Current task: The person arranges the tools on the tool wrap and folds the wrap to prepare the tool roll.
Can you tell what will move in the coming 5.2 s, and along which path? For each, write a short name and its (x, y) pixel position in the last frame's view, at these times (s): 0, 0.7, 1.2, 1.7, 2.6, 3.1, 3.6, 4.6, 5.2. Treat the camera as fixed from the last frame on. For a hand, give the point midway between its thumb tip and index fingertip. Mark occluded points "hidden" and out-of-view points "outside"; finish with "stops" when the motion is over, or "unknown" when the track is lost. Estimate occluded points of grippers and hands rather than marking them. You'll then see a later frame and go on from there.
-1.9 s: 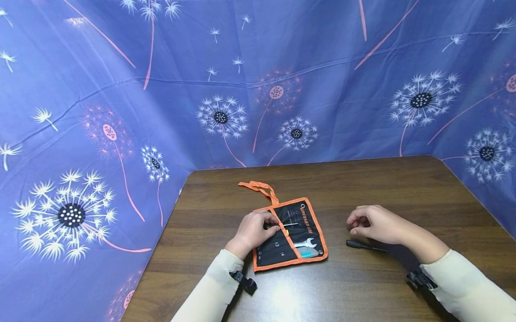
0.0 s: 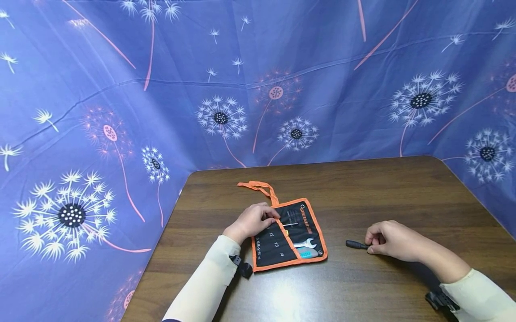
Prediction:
black-handled screwdriver: (363, 246) (363, 246) (360, 241) (351, 227) (322, 211) (306, 207) (298, 209) (288, 215) (285, 217)
right hand: (374, 252) (374, 251) (372, 245) (363, 232) (333, 214) (316, 209) (307, 209) (300, 215) (297, 218)

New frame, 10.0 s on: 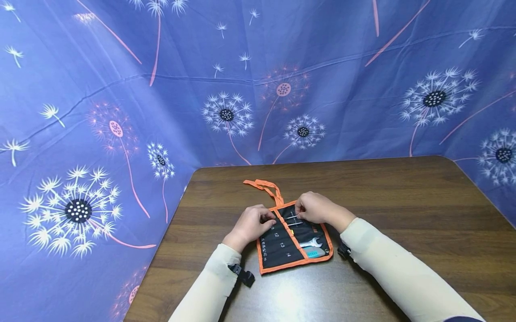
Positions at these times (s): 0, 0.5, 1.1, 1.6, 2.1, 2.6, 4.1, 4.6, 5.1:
black-handled screwdriver: (289, 217) (287, 218) (286, 219) hidden hidden hidden (306, 207) stops
left hand: (280, 222) (280, 223) (281, 223) (281, 223) (282, 223) (282, 223) (278, 242) stops
right hand: (304, 219) (299, 220) (295, 221) (295, 221) (293, 221) (293, 221) (316, 240) (319, 244) (323, 243)

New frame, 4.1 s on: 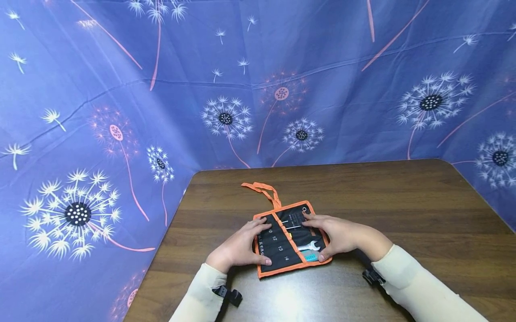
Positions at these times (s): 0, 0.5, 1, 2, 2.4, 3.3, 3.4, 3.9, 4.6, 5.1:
black tool wrap with orange trim: (291, 239) (290, 239) (294, 235) (305, 227) (307, 225) stops
left hand: (277, 244) (276, 246) (278, 243) (288, 234) (290, 232) (292, 235) (292, 238) (292, 248) (289, 243) (288, 237)
right hand: (315, 243) (317, 246) (321, 245) (332, 238) (335, 235) (334, 238) (333, 239) (336, 251) (336, 245) (335, 238)

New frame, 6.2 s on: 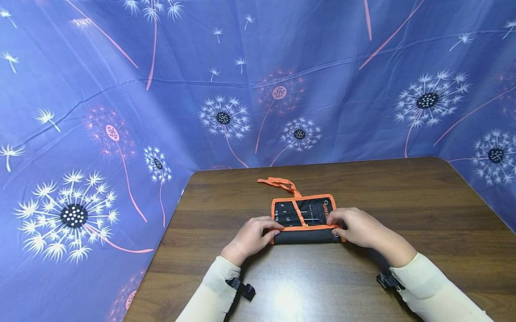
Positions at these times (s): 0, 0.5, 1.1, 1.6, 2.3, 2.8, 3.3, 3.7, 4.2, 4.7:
black tool wrap with orange trim: (305, 221) (305, 221) (305, 221) (305, 221) (305, 220) (305, 223) (306, 230) stops

